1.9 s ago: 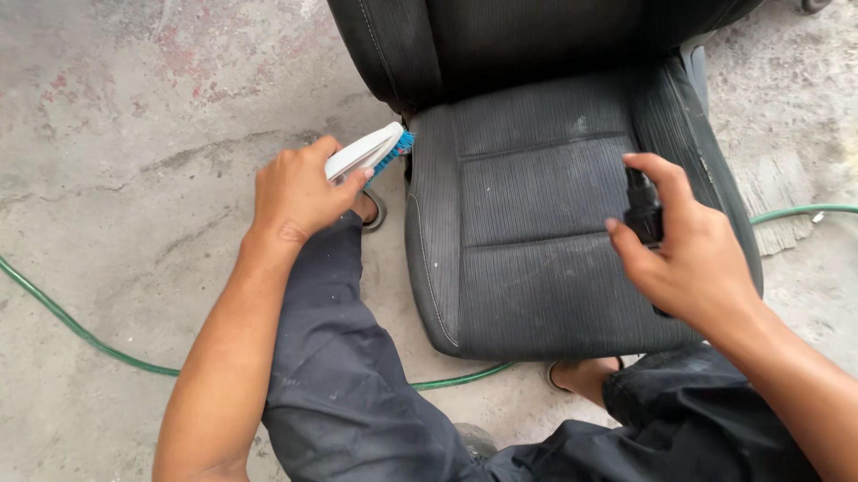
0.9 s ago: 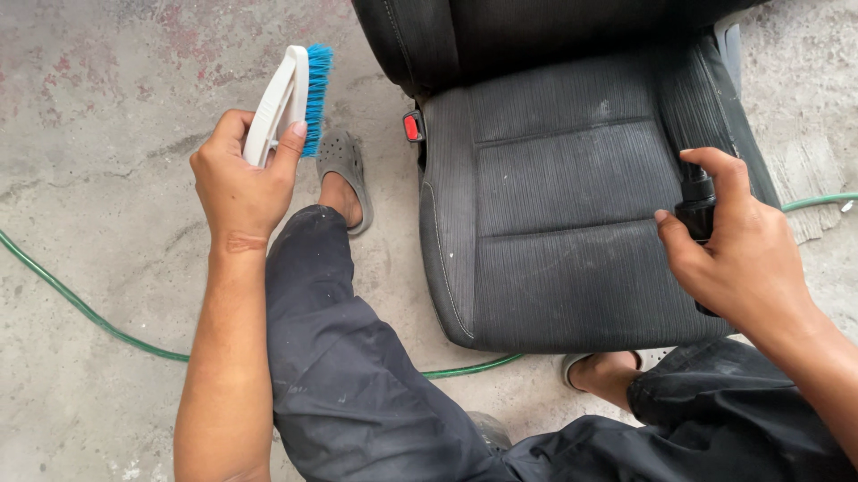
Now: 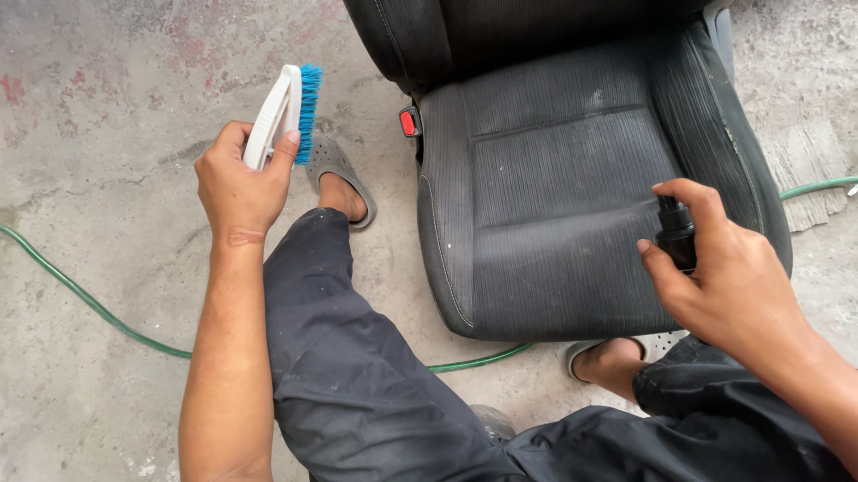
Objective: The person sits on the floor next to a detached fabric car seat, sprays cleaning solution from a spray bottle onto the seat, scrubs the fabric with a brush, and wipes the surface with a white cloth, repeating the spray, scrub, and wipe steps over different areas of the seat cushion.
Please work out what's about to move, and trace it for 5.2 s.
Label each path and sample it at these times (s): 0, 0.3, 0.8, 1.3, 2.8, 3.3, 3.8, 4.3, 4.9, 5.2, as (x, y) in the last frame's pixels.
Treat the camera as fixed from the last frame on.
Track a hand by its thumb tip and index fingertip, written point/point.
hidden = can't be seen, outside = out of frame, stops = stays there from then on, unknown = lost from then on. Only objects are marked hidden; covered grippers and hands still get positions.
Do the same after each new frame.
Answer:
white scrub brush with blue bristles: (284, 118) (289, 112) (289, 114) (296, 116) (442, 253) (524, 222) (501, 182) (492, 118) (465, 207) (478, 292)
black spray bottle with white label: (680, 248) (692, 208) (678, 152) (675, 104) (648, 202) (469, 245) (532, 209) (526, 229) (186, 112) (170, 152)
left hand: (295, 134)/(267, 141) (300, 127)/(271, 136) (299, 129)/(271, 137) (308, 132)/(281, 136) (435, 256)/(433, 225) (492, 290)/(496, 251) (536, 277)/(530, 236) (516, 268)/(509, 244) (275, 122)/(272, 131) (257, 149)/(252, 159)
right hand: (645, 245)/(670, 184) (659, 195)/(689, 129) (647, 131)/(689, 60) (653, 75)/(703, 10) (608, 190)/(634, 103) (448, 245)/(472, 167) (508, 188)/(511, 196) (491, 119)/(515, 117) (455, 216)/(473, 190) (471, 291)/(483, 256)

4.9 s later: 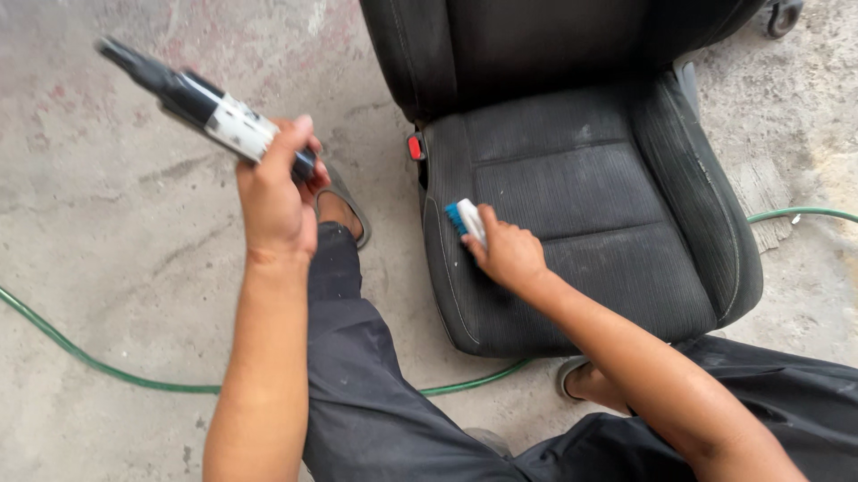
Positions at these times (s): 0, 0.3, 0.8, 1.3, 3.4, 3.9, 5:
white scrub brush with blue bristles: (469, 225) (482, 308) (492, 304) (501, 319) (478, 206) (471, 180) (493, 139)
black spray bottle with white label: (214, 114) (193, 153) (173, 192) (222, 194) (281, 219) (299, 201) (203, 215)
left hand: (303, 129)/(299, 138) (284, 155)/(277, 165) (248, 179)/(243, 192) (281, 176)/(277, 195) (316, 192)/(312, 194) (329, 194)/(312, 199) (294, 216)/(278, 221)
right hand: (460, 234)/(477, 208) (476, 307)/(486, 273) (484, 305)/(498, 277) (496, 320)/(511, 286) (472, 218)/(483, 198) (472, 197)/(482, 176) (477, 139)/(501, 125)

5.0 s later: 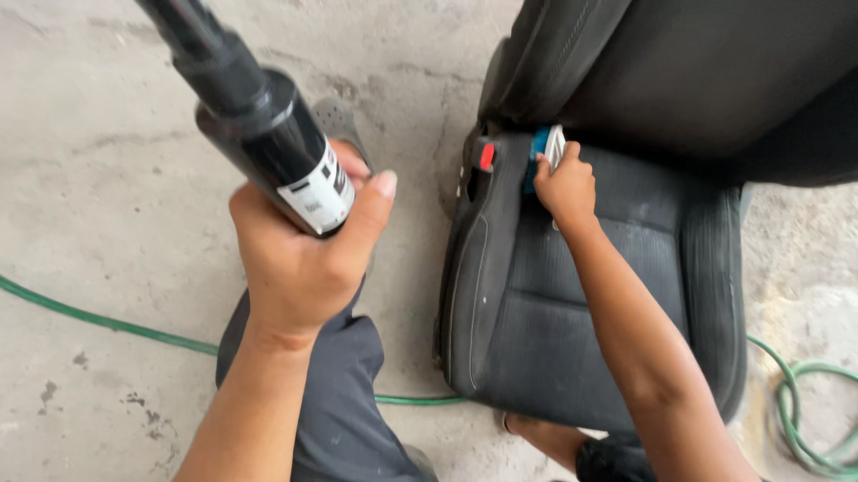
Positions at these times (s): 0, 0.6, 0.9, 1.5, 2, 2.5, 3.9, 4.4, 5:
white scrub brush with blue bristles: (548, 153) (537, 164) (521, 153) (517, 148) (519, 182) (496, 253) (474, 310) (456, 348) (561, 388)
black spray bottle with white label: (268, 134) (341, 139) (373, 176) (404, 159) (340, 127) (282, 117) (413, 127) (401, 161) (432, 234)
left hand: (384, 183)/(359, 180) (438, 190)/(414, 191) (471, 237)/(443, 224) (468, 215)/(439, 210) (434, 185)/(410, 188) (412, 177)/(392, 179) (473, 171)/(438, 142) (445, 193)/(424, 179) (440, 220)/(443, 247)
right hand: (533, 146)/(562, 142) (532, 191)/(547, 166) (515, 176)/(532, 158) (521, 174)/(535, 147) (523, 191)/(534, 165) (500, 266)/(522, 249) (476, 334)/(492, 316) (479, 370)/(480, 336) (568, 418)/(576, 388)

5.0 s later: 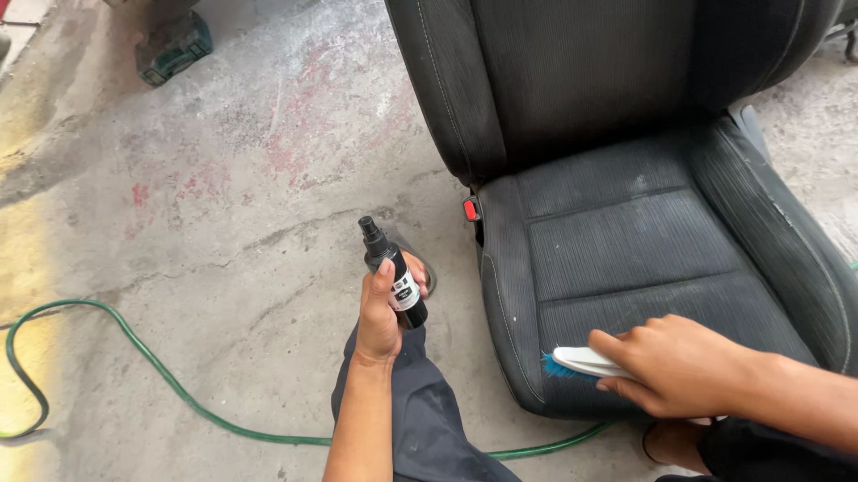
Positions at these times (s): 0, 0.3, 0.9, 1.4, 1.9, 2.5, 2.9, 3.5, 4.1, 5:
white scrub brush with blue bristles: (593, 364) (574, 371) (584, 354) (597, 357) (612, 344) (616, 347) (613, 346) (616, 344) (571, 264) (490, 187)
black spray bottle with white label: (394, 274) (407, 264) (407, 218) (412, 234) (427, 201) hidden hidden hidden (422, 202) (393, 213)
left hand: (385, 263)/(416, 281) (416, 251)/(421, 255) (422, 190)/(400, 165) (415, 200)/(441, 190) (445, 198)/(428, 160) (479, 200)/(481, 164) (468, 206)/(486, 169) (477, 197)/(483, 165) (444, 195)/(409, 155) (413, 211)/(377, 169)
right hand: (608, 390)/(610, 360) (590, 392)/(586, 357) (595, 375)/(592, 339) (606, 375)/(602, 343) (618, 361)/(618, 327) (622, 364)/(632, 335) (618, 362)/(623, 328) (619, 361)/(623, 328) (577, 276)/(575, 253) (502, 198)/(512, 182)

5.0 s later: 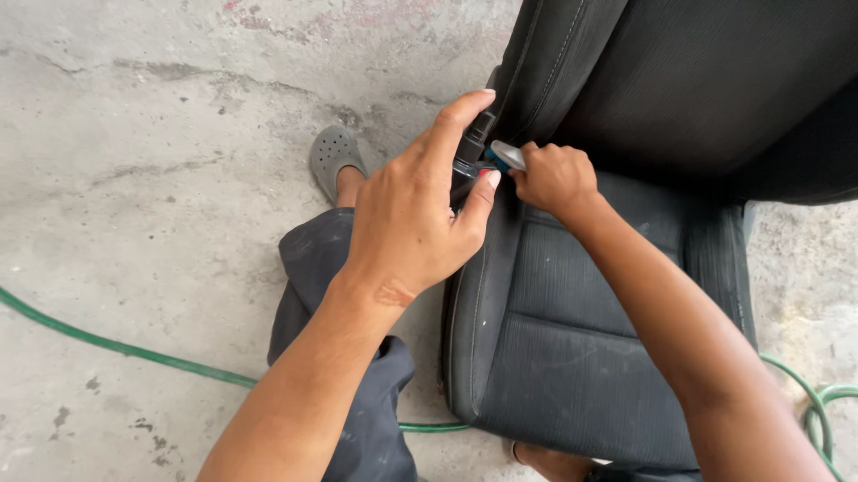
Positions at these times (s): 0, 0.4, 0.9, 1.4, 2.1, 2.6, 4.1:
white scrub brush with blue bristles: (509, 158) (529, 186) hidden hidden (536, 369) (556, 470) (567, 465)
black spray bottle with white label: (465, 163) (494, 189) (501, 190) (528, 179) (519, 177) hidden hidden
left hand: (490, 174)/(484, 89) (513, 193)/(518, 110) (523, 201)/(530, 116) (561, 189)/(550, 102) (546, 177)/(563, 139) (476, 218)/(489, 191) (476, 188)/(486, 164)
right hand: (518, 177)/(536, 166) (518, 184)/(531, 172) (515, 187)/(531, 159) (504, 185)/(508, 183) (540, 385)/(552, 362) outside/(595, 475) outside/(594, 467)

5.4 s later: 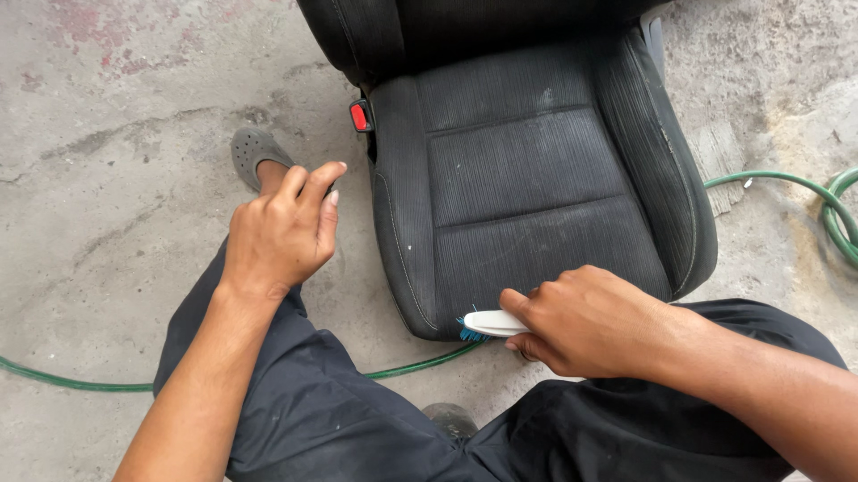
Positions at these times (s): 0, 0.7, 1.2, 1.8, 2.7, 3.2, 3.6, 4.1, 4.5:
white scrub brush with blue bristles: (499, 325) (515, 313) (513, 281) (433, 344) (456, 236) (466, 224) (476, 222) (447, 157) (423, 103)
black spray bottle with white label: hidden hidden hidden (201, 205) (240, 203) (268, 180) hidden hidden hidden
left hand: (330, 193)/(339, 168) (356, 255)/(365, 231) (350, 245)/(351, 222) (211, 208)/(192, 155) (246, 210)/(231, 161) (283, 211)/(264, 162) (286, 201)/(268, 155) (322, 195)/(298, 142) (332, 205)/(303, 149)
right hand: (510, 345)/(525, 316) (523, 331)/(534, 301) (518, 296)/(527, 270) (446, 349)/(456, 329) (477, 251)/(484, 226) (466, 235)/(486, 218) (483, 235)/(496, 213) (462, 204)/(450, 173) (420, 137)/(435, 115)

